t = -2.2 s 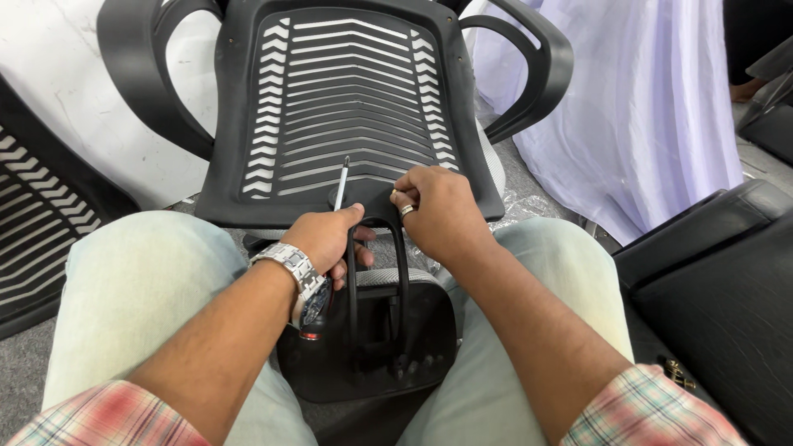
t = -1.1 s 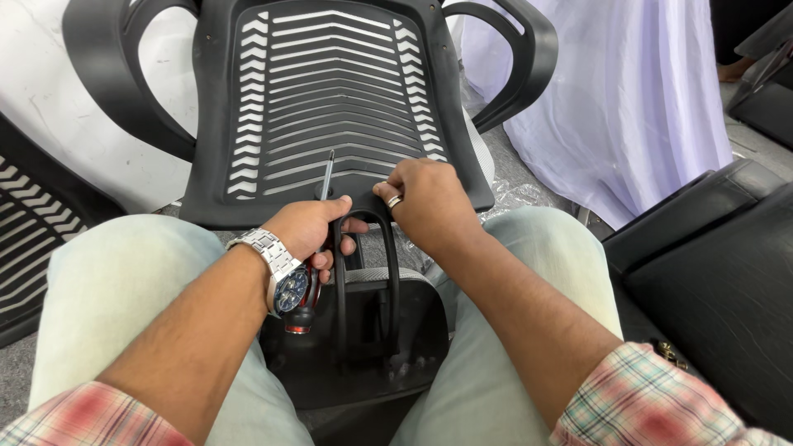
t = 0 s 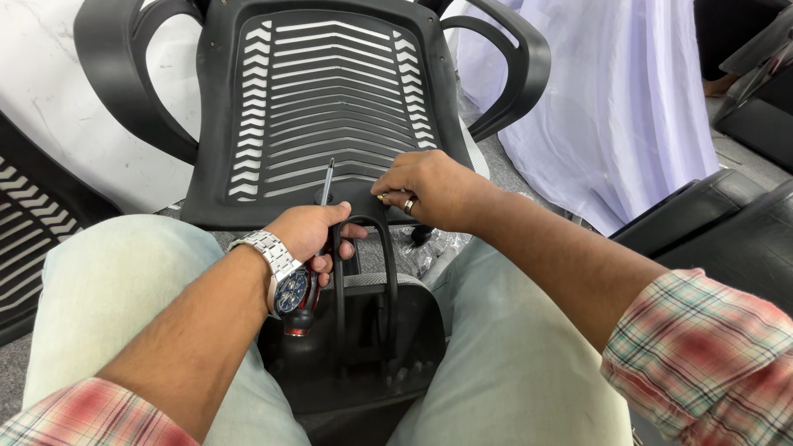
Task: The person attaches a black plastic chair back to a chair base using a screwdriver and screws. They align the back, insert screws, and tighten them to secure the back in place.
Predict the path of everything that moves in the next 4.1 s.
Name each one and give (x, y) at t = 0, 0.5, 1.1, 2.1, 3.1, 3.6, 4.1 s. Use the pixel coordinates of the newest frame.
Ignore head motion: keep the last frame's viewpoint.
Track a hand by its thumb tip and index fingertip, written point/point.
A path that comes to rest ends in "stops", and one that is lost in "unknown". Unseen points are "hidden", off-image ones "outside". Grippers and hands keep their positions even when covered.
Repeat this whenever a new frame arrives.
red and black screwdriver: (310, 282) (308, 281) (308, 281) (310, 281) (308, 282) (304, 281) (293, 278)
left hand: (347, 205)/(362, 237) (347, 203)/(362, 235) (349, 203)/(362, 236) (349, 204)/(362, 238) (347, 205)/(360, 239) (344, 205)/(352, 240) (340, 207)/(339, 238)
right hand: (386, 203)/(376, 189) (376, 199)/(394, 193) (371, 191)/(392, 186) (372, 192)/(393, 198) (381, 198)/(392, 193) (374, 192)/(409, 207) (373, 262)/(401, 251)

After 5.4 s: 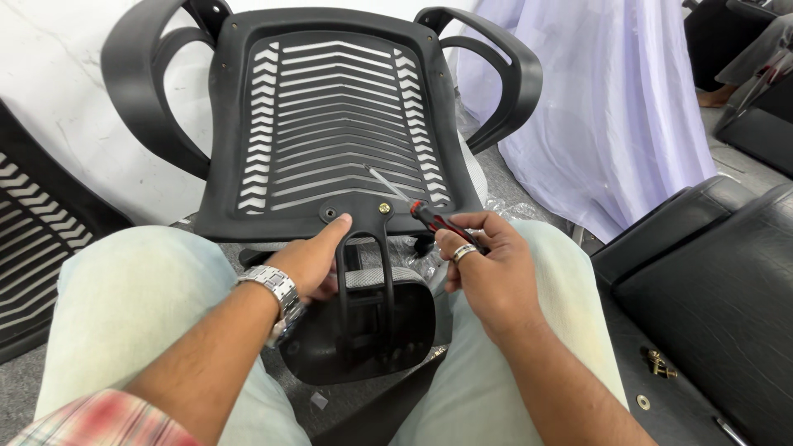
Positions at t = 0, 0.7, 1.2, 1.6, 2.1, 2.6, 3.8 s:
red and black screwdriver: (434, 221) (450, 232) (473, 245) (584, 280) (676, 378) outside (699, 442)
black-handled screwdriver: hidden hidden outside outside outside outside (755, 426)
black headrest with forked bracket: (361, 317) (357, 322) (370, 293) stops
left hand: (346, 218)/(342, 274) (343, 219)/(356, 258) (401, 170)/(379, 198) (524, 144)/(568, 202) (656, 254)/(642, 323) (703, 351)/(652, 370) (672, 330)/(660, 356)
right hand: (442, 232)/(445, 225) (454, 245)/(465, 238) (500, 259)/(493, 253) (590, 289)/(568, 291) (657, 370)/(642, 388) outside (755, 436)/(754, 409)

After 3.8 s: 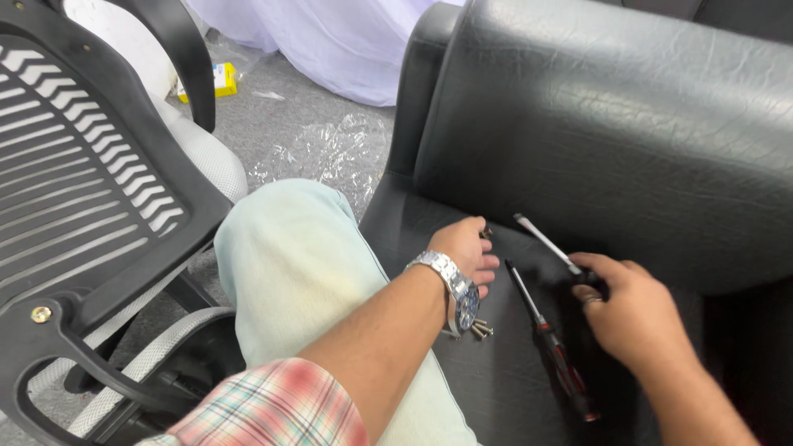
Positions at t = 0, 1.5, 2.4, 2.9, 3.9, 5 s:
black-handled screwdriver: (582, 273) (61, 425) outside outside outside outside
brass screw: (41, 315) (41, 315) (41, 315) (32, 321) (12, 335) hidden
black headrest with forked bracket: (143, 378) (143, 378) (155, 424) outside outside outside
left hand: (482, 221)/(492, 246) outside outside/(66, 386) outside/(41, 365) outside outside/(41, 337)
right hand: (579, 289)/(574, 259) outside/(51, 414) outside outside unknown

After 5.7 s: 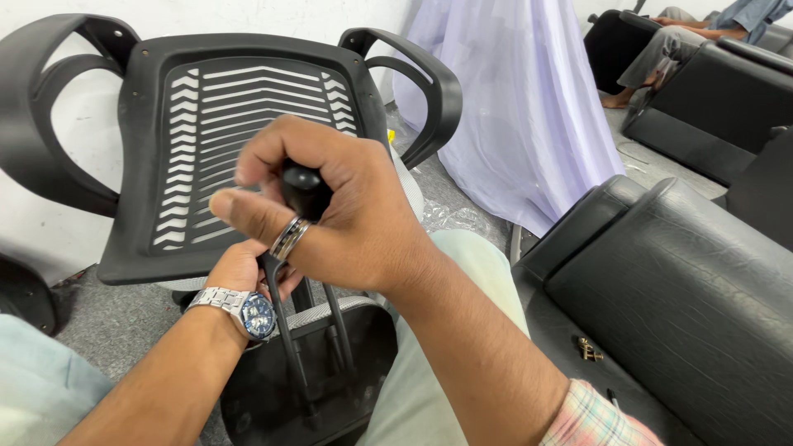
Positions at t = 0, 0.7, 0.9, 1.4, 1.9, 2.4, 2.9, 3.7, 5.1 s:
black-handled screwdriver: (304, 192) (333, 171) (338, 183) (330, 170) (331, 184) (325, 170) (297, 172) (313, 165) (327, 176)
right hand: (233, 206)/(261, 202) (292, 103)/(313, 105) (333, 80)/(339, 120) (336, 42)/(342, 99) (331, 87)/(346, 127) (302, 158)/(311, 133) (266, 194)/(272, 137) (301, 174)/(296, 125) (320, 147)/(321, 141)

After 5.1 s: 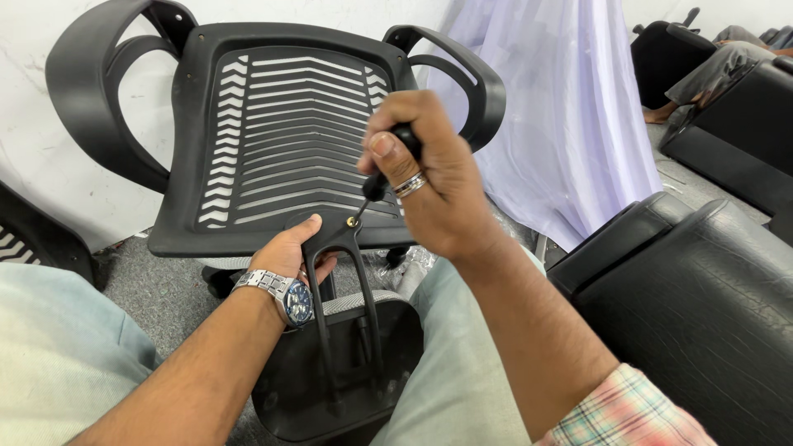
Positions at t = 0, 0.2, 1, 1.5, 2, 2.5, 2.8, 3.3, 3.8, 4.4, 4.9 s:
black-handled screwdriver: (383, 171) (372, 162) (360, 169) (386, 167) (384, 166) (387, 161) (383, 154) (393, 161) (399, 161) (393, 163) (391, 164)
right hand: (379, 141)/(379, 135) (365, 139)/(348, 109) (360, 170)/(337, 142) (343, 166)/(365, 139) (396, 141)/(370, 106) (388, 123)/(388, 108) (376, 134)/(376, 98) (366, 142)/(389, 123) (384, 144)/(405, 121) (370, 154)/(393, 130) (370, 153)/(390, 127)

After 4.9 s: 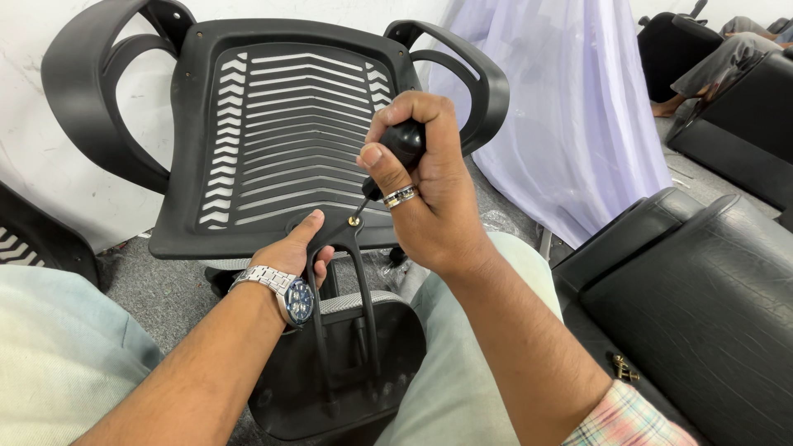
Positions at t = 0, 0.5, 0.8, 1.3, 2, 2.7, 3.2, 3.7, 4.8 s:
black-handled screwdriver: (389, 161) (381, 158) (394, 158) (373, 158) (373, 166) (382, 164) (382, 156) (380, 159) (374, 158)
right hand: (367, 151)/(387, 124) (381, 146)/(380, 105) (368, 137)/(394, 117) (368, 148)/(363, 106) (373, 138)/(358, 119) (373, 140)/(371, 121) (362, 139)/(372, 102) (384, 143)/(371, 110) (371, 145)/(362, 92)

